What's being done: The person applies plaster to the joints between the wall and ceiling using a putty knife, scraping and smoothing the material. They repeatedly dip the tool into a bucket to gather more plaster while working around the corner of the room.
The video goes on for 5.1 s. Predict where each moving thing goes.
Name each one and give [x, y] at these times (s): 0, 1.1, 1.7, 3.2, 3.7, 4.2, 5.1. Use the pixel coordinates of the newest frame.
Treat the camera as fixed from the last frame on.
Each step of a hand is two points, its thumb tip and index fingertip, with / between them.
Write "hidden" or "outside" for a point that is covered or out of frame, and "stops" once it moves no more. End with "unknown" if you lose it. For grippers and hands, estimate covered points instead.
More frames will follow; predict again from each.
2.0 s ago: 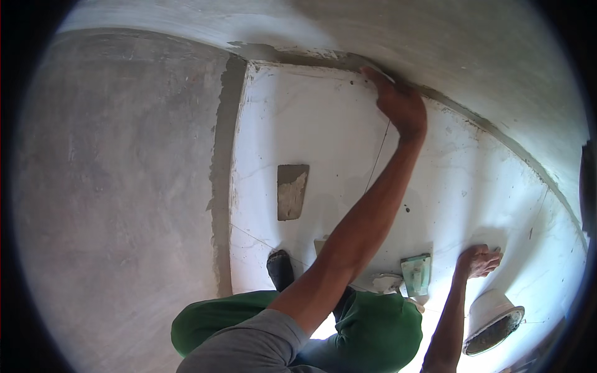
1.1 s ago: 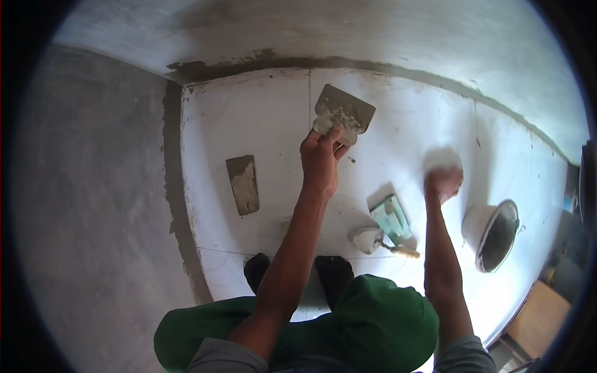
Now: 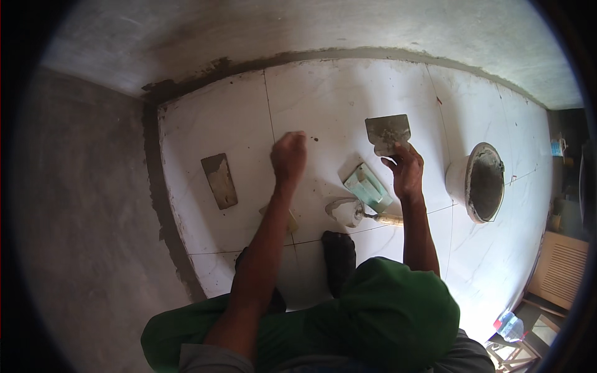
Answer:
wide putty knife: [388, 133] [408, 136] [398, 132] [469, 177] [476, 148] [235, 106] [200, 104]
left hand: [303, 133]/[301, 137] [245, 88]/[219, 92] [317, 146]/[307, 146] [239, 202]/[235, 200] [195, 170]/[191, 172] [193, 161]/[195, 162] [200, 165]/[197, 163]
right hand: [401, 145]/[391, 140] [416, 147]/[410, 138] [409, 143]/[402, 135] [472, 188]/[466, 177] [494, 153]/[490, 145] [242, 89]/[236, 89] [207, 102]/[204, 95]

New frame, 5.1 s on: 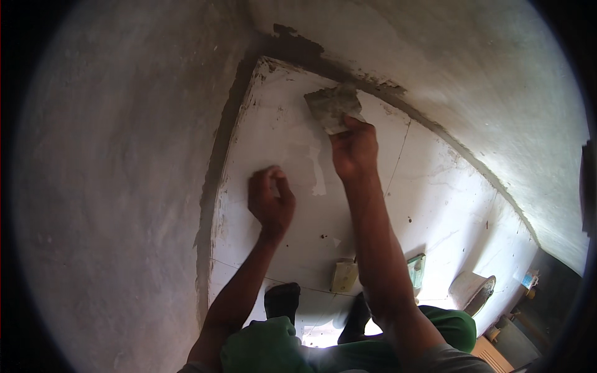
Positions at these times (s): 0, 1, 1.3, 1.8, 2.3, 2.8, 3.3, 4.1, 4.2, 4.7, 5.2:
wide putty knife: [334, 107] [345, 96] [330, 95] [333, 92] [372, 111] [366, 109] [346, 115] [367, 138] [380, 120] [403, 134] [424, 111]
left hand: [287, 175]/[282, 169] [292, 168]/[277, 157] stops
right hand: [347, 115]/[343, 100] [353, 102]/[352, 89] [341, 107]/[340, 90] [340, 95]/[339, 79] [386, 112]/[385, 98] [379, 112]/[379, 96] [359, 125]/[358, 108] [377, 149]/[375, 137] [387, 131]/[387, 119] [416, 139]/[413, 128] [439, 118]/[433, 105]

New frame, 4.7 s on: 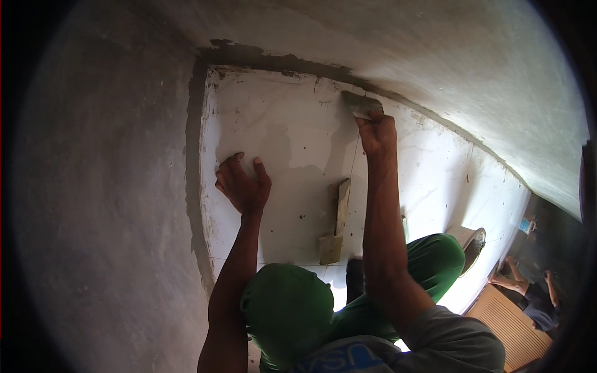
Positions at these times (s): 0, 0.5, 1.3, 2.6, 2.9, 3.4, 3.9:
wide putty knife: [362, 105] [377, 82] [384, 100] [401, 117] [408, 98] [438, 118] [348, 145]
left hand: [257, 161]/[239, 155] [258, 161]/[240, 154] [243, 159]/[225, 153] [251, 160]/[236, 155] [250, 159]/[234, 154] [248, 159]/[233, 153] [342, 189]/[341, 170]
right hand: [374, 109]/[372, 98] [393, 86]/[386, 73] [383, 98]/[379, 91] [409, 122]/[403, 116] [422, 99]/[415, 90] [448, 128]/[440, 117] [363, 161]/[354, 153]

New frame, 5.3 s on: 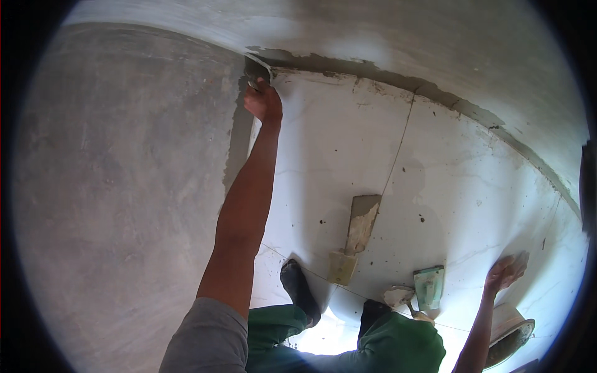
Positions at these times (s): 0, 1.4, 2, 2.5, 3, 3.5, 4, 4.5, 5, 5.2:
wide putty knife: [257, 72] [408, 93] [488, 129] [447, 114] [460, 138] [465, 116] [505, 178] [314, 63] [346, 104] [274, 87]
left hand: [265, 77]/[261, 84] [422, 107]/[415, 101] [495, 148]/[485, 126] [461, 125]/[444, 105] [465, 156]/[452, 139] [479, 136]/[460, 111] [500, 196]/[494, 176] [329, 75]/[313, 68] [356, 118]/[355, 114] [286, 93]/[285, 95]

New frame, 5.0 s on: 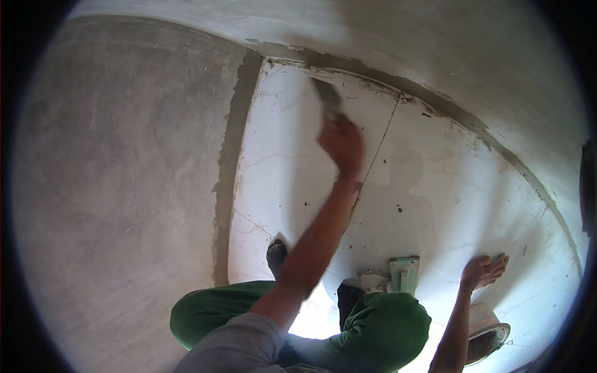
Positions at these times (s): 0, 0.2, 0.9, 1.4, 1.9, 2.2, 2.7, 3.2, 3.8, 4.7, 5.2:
wide putty knife: [327, 96] [261, 77] [330, 70] [257, 69] [254, 57] [251, 52] [280, 72] [250, 62] [261, 56] [378, 78] [461, 119]
left hand: [336, 110]/[336, 106] [273, 84]/[272, 85] [336, 85]/[331, 77] [269, 75]/[266, 75] [264, 62]/[262, 65] [270, 52]/[267, 57] [285, 79]/[285, 81] [259, 64]/[259, 71] [275, 63]/[274, 69] [395, 97]/[380, 79] [472, 143]/[455, 117]

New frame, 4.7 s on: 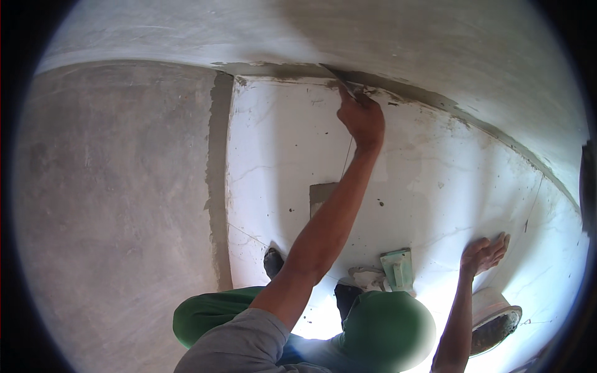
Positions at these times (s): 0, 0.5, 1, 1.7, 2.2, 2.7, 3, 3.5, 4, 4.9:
wide putty knife: [340, 78] [432, 102] [492, 188] [414, 205] [440, 158] [484, 111] [490, 132] [494, 135] [455, 132] [521, 155]
left hand: [360, 93]/[343, 79] [448, 124]/[426, 101] [483, 212]/[483, 201] [403, 217]/[409, 213] [297, 124]/[299, 116] [284, 126]/[278, 116] stops
right hand: [490, 239]/[505, 233] [490, 239]/[505, 233] [487, 237]/[504, 232] [411, 230]/[398, 224] [443, 169]/[443, 155] [484, 115]/[487, 114] [499, 143]/[495, 139] [486, 138]/[476, 139] [448, 141]/[441, 146] [514, 163]/[509, 161]

